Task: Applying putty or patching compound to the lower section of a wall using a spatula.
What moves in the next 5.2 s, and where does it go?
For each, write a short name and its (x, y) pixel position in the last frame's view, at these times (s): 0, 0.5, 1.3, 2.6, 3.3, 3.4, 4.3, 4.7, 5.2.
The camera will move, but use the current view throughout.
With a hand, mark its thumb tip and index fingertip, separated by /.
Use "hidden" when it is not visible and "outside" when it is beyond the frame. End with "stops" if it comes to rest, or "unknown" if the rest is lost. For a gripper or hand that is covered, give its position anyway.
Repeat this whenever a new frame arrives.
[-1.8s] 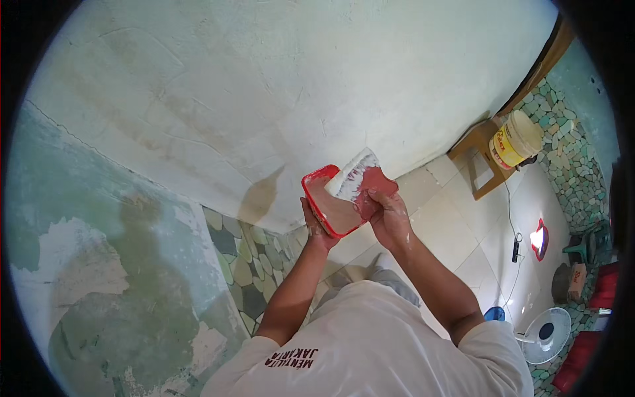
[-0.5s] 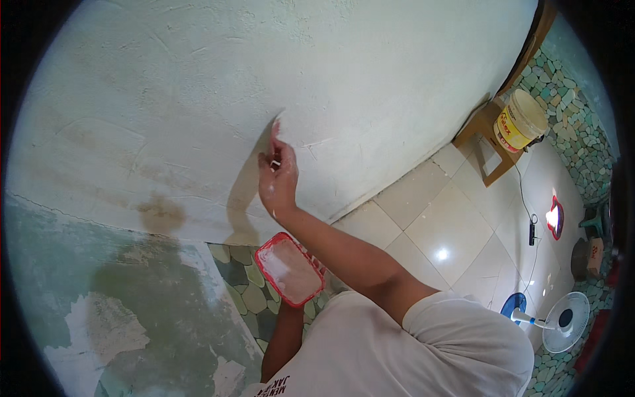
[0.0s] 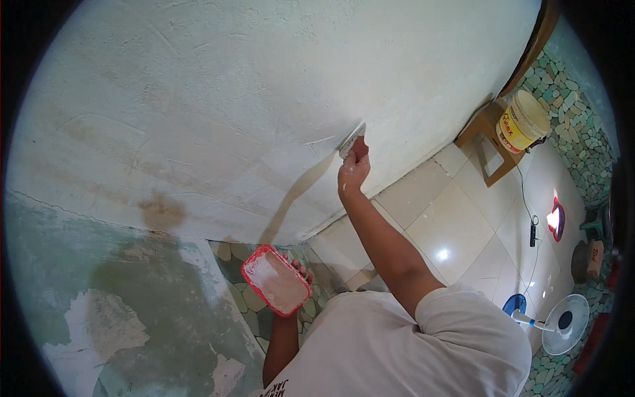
red plastic putty tub: (277, 281) (271, 283) (262, 290) (258, 291) (255, 291) (255, 291) (253, 286) (258, 267) (272, 260)
red plastic putty spatula: (355, 142) (258, 150) (247, 127) (308, 144) (313, 154) (327, 153) (208, 185) (241, 268) (258, 261)
left hand: (263, 276)/(285, 255) (256, 280)/(280, 257) (247, 286)/(271, 262) (243, 288)/(266, 262) (240, 290)/(259, 264) (240, 291)/(259, 264) (238, 292)/(253, 262) (240, 283)/(242, 253) (254, 274)/(259, 247)
right hand: (349, 150)/(354, 141) (264, 172)/(264, 152) (249, 160)/(250, 126) (309, 167)/(307, 147) (313, 174)/(311, 157) (327, 170)/(327, 154) (221, 203)/(215, 182) (260, 269)/(248, 260) (275, 268)/(266, 256)

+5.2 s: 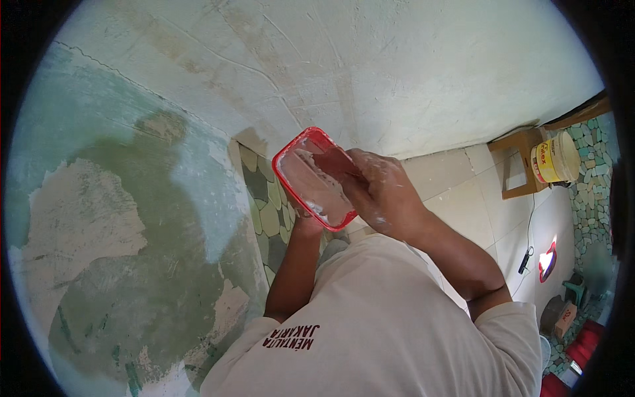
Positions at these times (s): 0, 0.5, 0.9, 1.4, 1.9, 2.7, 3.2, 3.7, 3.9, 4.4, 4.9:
red plastic putty tub: (315, 180) (312, 174) (317, 170) (309, 165) (321, 165) (334, 155) (353, 152) (355, 141) (345, 143) (305, 181) (300, 198)
red plastic putty spatula: (329, 167) (314, 177) (318, 171) (317, 154) (334, 147) (354, 146) (402, 136) (427, 130) (452, 123) (414, 51) (442, 89)
left hand: (290, 190)/(303, 162) (297, 187)/(308, 162) (297, 178)/(306, 156) (304, 170)/(313, 150) (300, 163)/(309, 142) (309, 158)/(325, 130) (322, 133)/(356, 121) (343, 132)/(368, 127) (333, 136)/(358, 129) (293, 171)/(328, 160) (281, 188)/(319, 169)
right hand: (348, 180)/(340, 164) (331, 194)/(329, 184) (331, 183)/(328, 169) (332, 171)/(327, 157) (346, 163)/(346, 154) (366, 160)/(358, 154) (418, 144)/(411, 135) (431, 139)/(429, 129) (455, 129)/(458, 128) (398, 66)/(408, 59) (435, 100)/(441, 94)

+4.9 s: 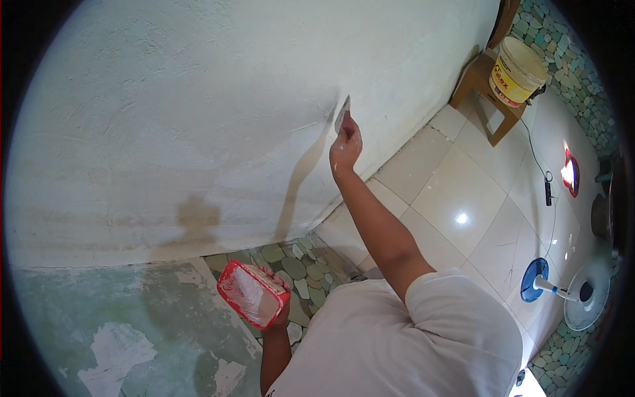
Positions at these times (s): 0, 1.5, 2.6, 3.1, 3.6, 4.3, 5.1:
red plastic putty tub: (253, 295) (259, 291) (247, 303) (243, 298) (243, 296) (241, 300) (257, 269)
red plastic putty spatula: (343, 113) (251, 136) (223, 175) (255, 108) (259, 151) (192, 170) (236, 269)
left hand: (236, 294)/(259, 266) (243, 292)/(267, 262) (233, 304)/(250, 274) (228, 295)/(247, 269) (229, 293)/(244, 269) (228, 298)/(243, 271) (234, 286)/(239, 252)
right hand: (343, 130)/(347, 119) (262, 158)/(254, 134) (242, 195)/(232, 175) (245, 136)/(252, 105) (263, 164)/(261, 143) (202, 193)/(200, 169) (252, 275)/(243, 265)

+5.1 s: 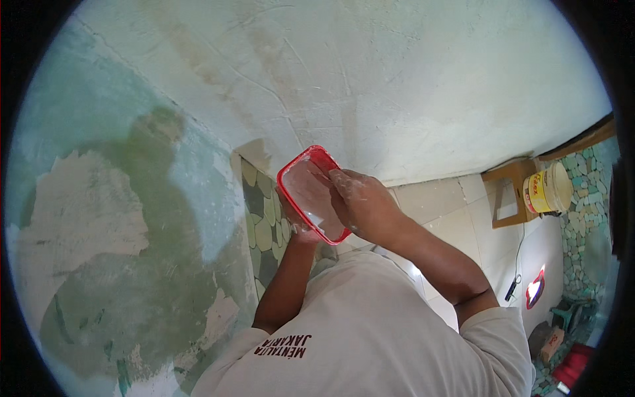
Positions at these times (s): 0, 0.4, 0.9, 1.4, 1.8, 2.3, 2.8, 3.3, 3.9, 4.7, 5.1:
red plastic putty tub: (316, 195) (334, 189) (364, 183) (375, 188) (379, 187) (385, 188) (384, 184) (384, 175) (318, 190) (302, 183) (304, 179)
red plastic putty spatula: (321, 179) (335, 182) (370, 189) (400, 191) (415, 187) (414, 188) (412, 180) (412, 171) (395, 119) (406, 113) (380, 99)
left hand: (277, 198)/(303, 167) (292, 187)/(324, 168) (327, 162)/(362, 158) (343, 157)/(380, 157) (352, 158)/(387, 159) (366, 161)/(401, 169) (386, 170)/(401, 168) (398, 174)/(402, 171) (312, 182)/(335, 182) (298, 173)/(322, 171) (300, 170)/(324, 167)
right hand: (338, 195)/(331, 179) (347, 199)/(336, 181) (371, 199)/(371, 186) (408, 195)/(404, 186) (425, 197)/(424, 188) (416, 199)/(417, 191) (420, 190)/(422, 182) (418, 180)/(420, 173) (387, 123)/(388, 121) (400, 116)/(401, 112) (374, 115)/(383, 103)

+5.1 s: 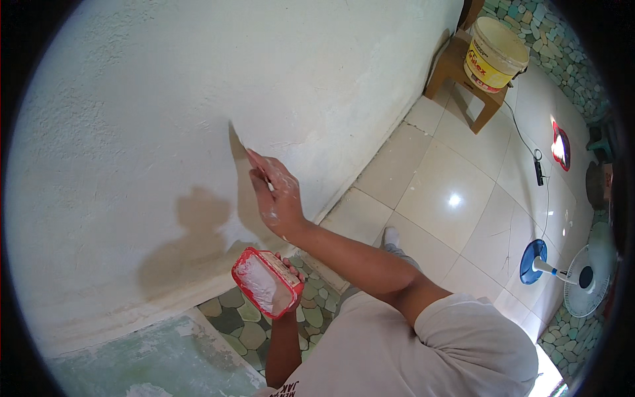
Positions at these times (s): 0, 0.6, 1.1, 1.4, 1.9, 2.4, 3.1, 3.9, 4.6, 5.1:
red plastic putty tub: (267, 282) (262, 286) (260, 285) (258, 288) (261, 284) (261, 285) (265, 283) (272, 291) (275, 291) (269, 311)
red plastic putty spatula: (246, 149) (277, 117) (327, 121) (283, 124) (326, 86) (289, 107) (308, 105) (311, 92) (298, 71) (233, 161)
left hand: (257, 275)/(278, 255) (247, 282)/(272, 255) (240, 285)/(270, 252) (242, 286)/(267, 256) (241, 286)/(272, 248) (239, 286)/(270, 249) (242, 283)/(275, 245) (254, 284)/(281, 250) (255, 292)/(283, 250) (252, 311)/(266, 279)
right hand: (257, 173)/(253, 150) (275, 144)/(278, 114) (325, 136)/(326, 123) (288, 147)/(290, 120) (327, 99)/(328, 85) (298, 127)/(296, 108) (313, 125)/(312, 105) (312, 116)/(315, 96) (292, 96)/(298, 72) (240, 171)/(230, 157)

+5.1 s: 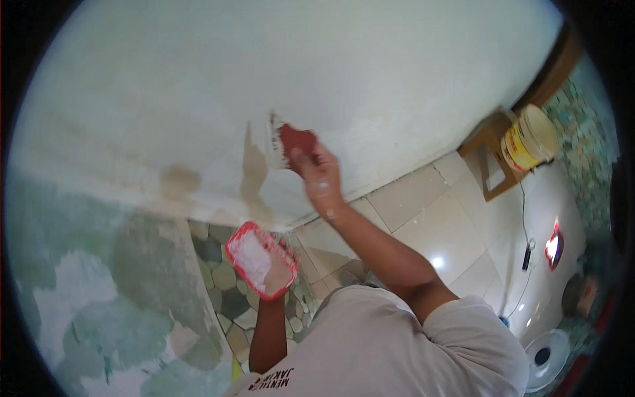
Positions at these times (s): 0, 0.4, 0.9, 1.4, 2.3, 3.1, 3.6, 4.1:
red plastic putty tub: (261, 260) (285, 243) (290, 246) (319, 235) (354, 229) (365, 223) (381, 204) (395, 197)
red plastic putty spatula: (291, 143) (272, 224) (285, 240) (316, 233) (358, 217) (387, 209) (412, 186) (425, 182)
left hand: (248, 255)/(270, 235) (253, 241)/(271, 216) (248, 253)/(274, 220) (275, 238)/(304, 209) (309, 224)/(346, 199) (327, 217)/(354, 184) (363, 188)/(381, 174) (410, 198)/(401, 169)
right hand: (293, 152)/(289, 139) (282, 218)/(273, 211) (295, 247)/(288, 238) (321, 236)/(314, 226) (369, 222)/(364, 215) (400, 201)/(393, 199) (423, 195)/(416, 188) (436, 186)/(429, 180)

